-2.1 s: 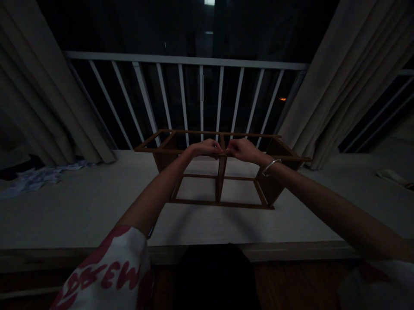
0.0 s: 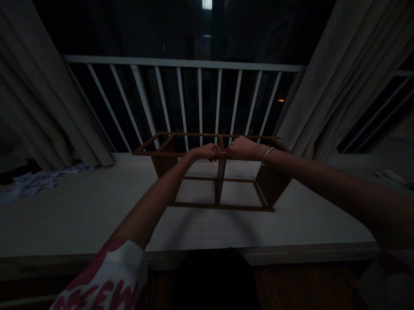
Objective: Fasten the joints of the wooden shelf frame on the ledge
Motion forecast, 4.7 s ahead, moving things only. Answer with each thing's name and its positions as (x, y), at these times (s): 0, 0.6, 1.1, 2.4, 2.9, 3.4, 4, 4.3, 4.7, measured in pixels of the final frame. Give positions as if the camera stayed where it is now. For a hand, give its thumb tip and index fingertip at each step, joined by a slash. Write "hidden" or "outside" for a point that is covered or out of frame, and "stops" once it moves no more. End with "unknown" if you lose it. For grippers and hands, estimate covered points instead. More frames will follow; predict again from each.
left hand: (227, 155)/(220, 156) (227, 154)/(219, 156) (225, 156)/(219, 156) (224, 156)/(220, 156) (224, 156)/(219, 155) (223, 156)/(219, 156) (221, 150)/(220, 151) stops
right hand: (224, 156)/(230, 155) (221, 155)/(229, 155) (223, 156)/(231, 155) (222, 156)/(230, 155) (223, 156)/(230, 155) (231, 122)/(235, 133) (225, 138)/(230, 149) (224, 139)/(228, 150) (223, 142)/(226, 152)

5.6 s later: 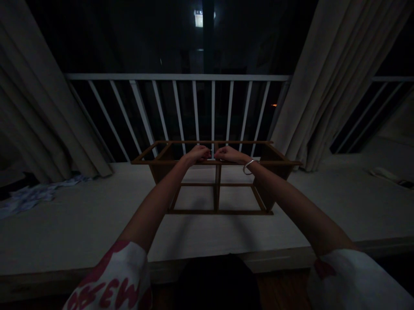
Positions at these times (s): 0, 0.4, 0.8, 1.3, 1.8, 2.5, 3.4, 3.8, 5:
small metal hex key: (210, 152) (213, 153) (210, 152) (204, 151) (148, 152) (143, 154) stops
left hand: (211, 151)/(211, 153) (215, 150)/(212, 152) (211, 146)/(208, 149) (203, 145)/(202, 148) (147, 146)/(144, 148) (144, 156)/(142, 156) (142, 153)/(143, 153) (141, 153)/(143, 154) (143, 156)/(143, 154)

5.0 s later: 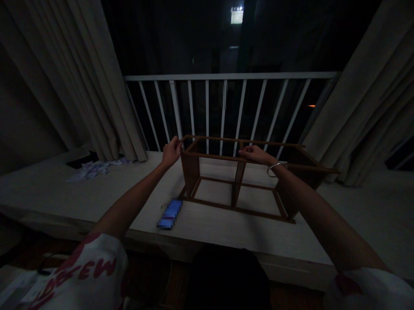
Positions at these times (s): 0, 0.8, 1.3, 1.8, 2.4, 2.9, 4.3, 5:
left hand: (183, 145)/(183, 144) (187, 142)/(185, 145) (188, 143)/(185, 146) (187, 141)/(182, 144) (187, 142)/(186, 145) (183, 142)/(187, 144) (185, 145)/(186, 146) (191, 143)/(186, 144)

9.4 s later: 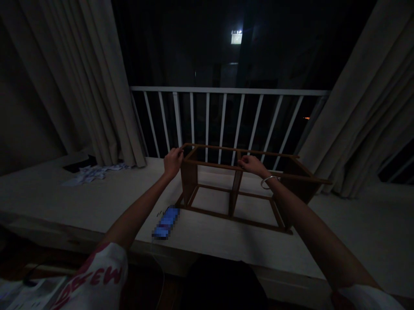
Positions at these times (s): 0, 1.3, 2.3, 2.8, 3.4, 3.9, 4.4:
small metal hex key: (183, 151) (182, 151) (233, 154) (239, 155) stops
left hand: (183, 153)/(184, 152) (182, 153)/(182, 153) (231, 156)/(230, 157) (241, 156)/(240, 158) (242, 163)/(243, 162) (242, 167)/(243, 166) (243, 166)/(242, 165)
right hand: (239, 162)/(242, 166) (241, 161)/(244, 165) (243, 157)/(244, 162) (242, 157)/(239, 155) (245, 153)/(244, 155) (245, 152)/(244, 155) (243, 156)/(241, 157)

